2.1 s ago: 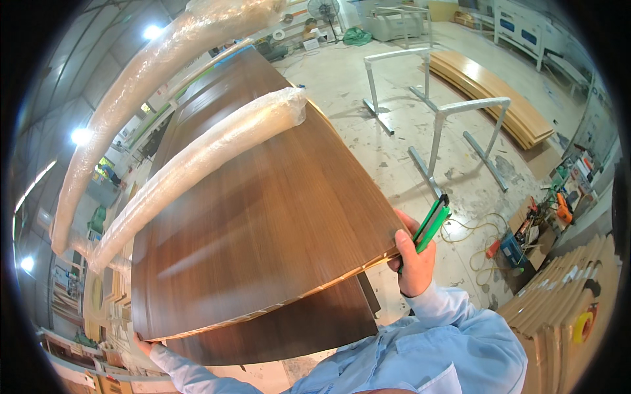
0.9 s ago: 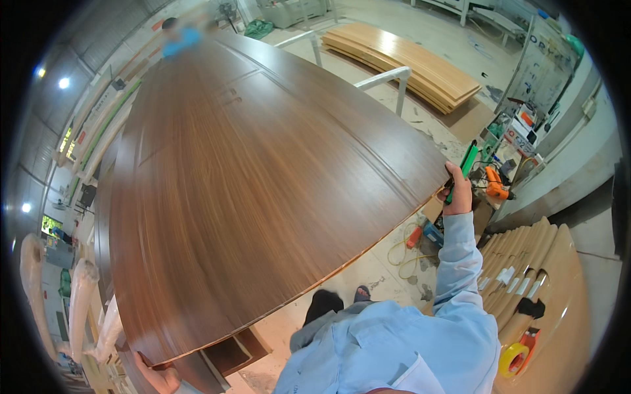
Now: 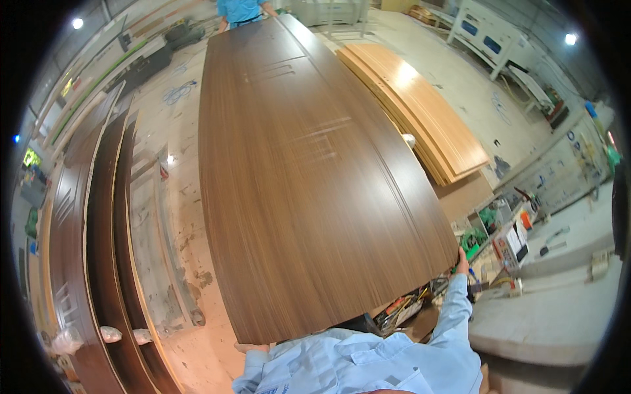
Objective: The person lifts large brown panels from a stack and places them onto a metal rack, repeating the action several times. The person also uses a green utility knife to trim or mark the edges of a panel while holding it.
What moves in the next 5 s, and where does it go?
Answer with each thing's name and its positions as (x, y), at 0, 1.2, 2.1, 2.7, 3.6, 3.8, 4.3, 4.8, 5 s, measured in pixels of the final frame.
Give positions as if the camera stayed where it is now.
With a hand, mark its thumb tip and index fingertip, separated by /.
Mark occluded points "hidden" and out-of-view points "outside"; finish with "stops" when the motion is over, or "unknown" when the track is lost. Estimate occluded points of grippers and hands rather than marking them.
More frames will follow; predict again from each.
large brown wood-grain door panel: (301, 123) (330, 133) stops
green utility knife: (460, 254) (474, 236) (456, 220) (473, 210) (458, 189) (470, 192) (458, 140) (430, 90) (419, 82)
left hand: (235, 338)/(243, 324) (266, 308)/(266, 310) (441, 195)/(444, 187) (446, 192)/(443, 191) (416, 167)/(412, 154) (421, 177)/(414, 159) (399, 139)/(386, 130) (394, 115)/(380, 111) (386, 119)/(376, 115)
right hand: (462, 247)/(457, 251) (467, 231)/(464, 239) (458, 219)/(452, 220) (472, 208)/(469, 210) (456, 188)/(457, 190) (467, 190)/(468, 192) (456, 140)/(457, 141) (428, 90)/(429, 91) (418, 82)/(418, 83)

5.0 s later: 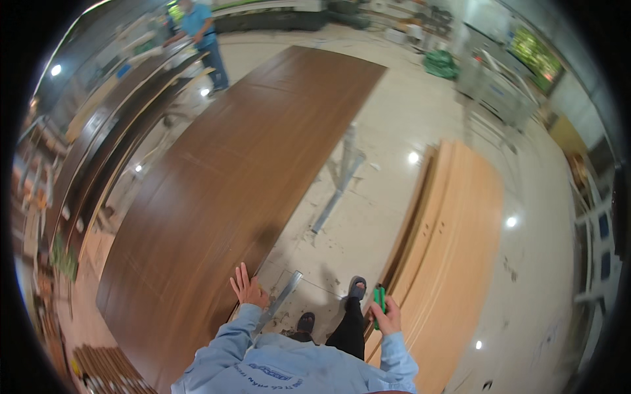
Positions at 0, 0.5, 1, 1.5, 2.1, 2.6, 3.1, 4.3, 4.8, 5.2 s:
green utility knife: (379, 305) (394, 200) (368, 178) (395, 119) (415, 77) (437, 93) (375, 56) (274, 62) (224, 83) (198, 110)
left hand: (263, 293)/(256, 277) (264, 290)/(263, 286) (268, 256)/(266, 254) (336, 148)/(324, 137) (355, 88)/(342, 83) (344, 63)/(331, 62) (339, 67)/(329, 65) (271, 71)/(267, 76) (261, 76)/(264, 79) (231, 110)/(231, 112)
right hand: (375, 305)/(377, 305) (390, 203)/(391, 200) (365, 178)/(366, 177) (394, 120)/(395, 121) (414, 76)/(411, 77) (433, 96)/(435, 97) (372, 56)/(374, 57) (274, 64)/(275, 63) (224, 84)/(224, 85) (199, 112)/(199, 112)

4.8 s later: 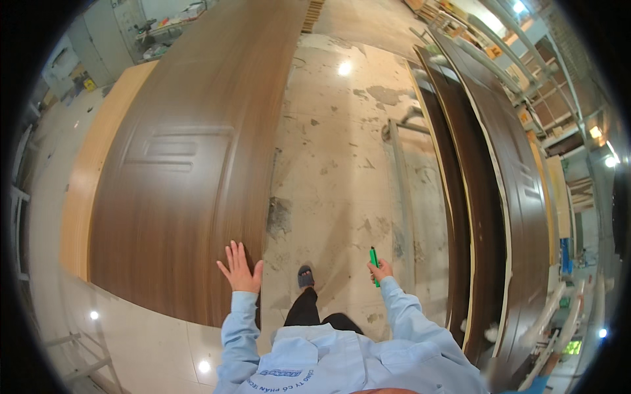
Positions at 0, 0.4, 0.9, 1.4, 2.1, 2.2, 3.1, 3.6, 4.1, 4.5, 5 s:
green utility knife: (375, 267) (374, 197) (378, 108) (378, 82) (360, 21) (351, 7) outside stops
left hand: (262, 262)/(240, 243) (272, 171)/(254, 151) (281, 97)/(268, 87) (295, 46)/(288, 36) (303, 23)/(293, 16) (304, 21)/(295, 14) (298, 26)/(298, 34) (305, 10)/(301, 13) (304, 8)/(301, 10) stops
right hand: (368, 262)/(372, 264) (369, 192)/(371, 196) (376, 103)/(376, 108) (377, 79)/(378, 84) (360, 21)/(359, 21) (353, 9)/(349, 8) outside/(289, 0) stops

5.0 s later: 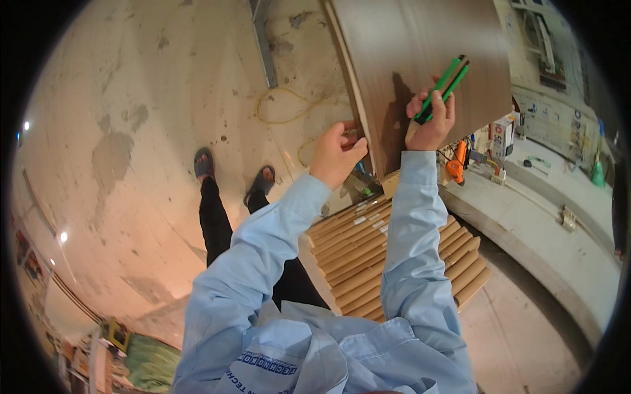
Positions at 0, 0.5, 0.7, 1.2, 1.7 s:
green utility knife: (442, 90) (441, 88) (433, 72) (459, 298) (452, 316)
left hand: (363, 142)/(358, 128) (356, 139)/(350, 129) (338, 130)/(330, 115) (221, 145)/(224, 136) (294, 103)/(304, 91)
right hand: (436, 92)/(437, 78) (433, 92)/(434, 81) (417, 86)/(419, 86) (452, 295)/(453, 295) (453, 303)/(459, 309)

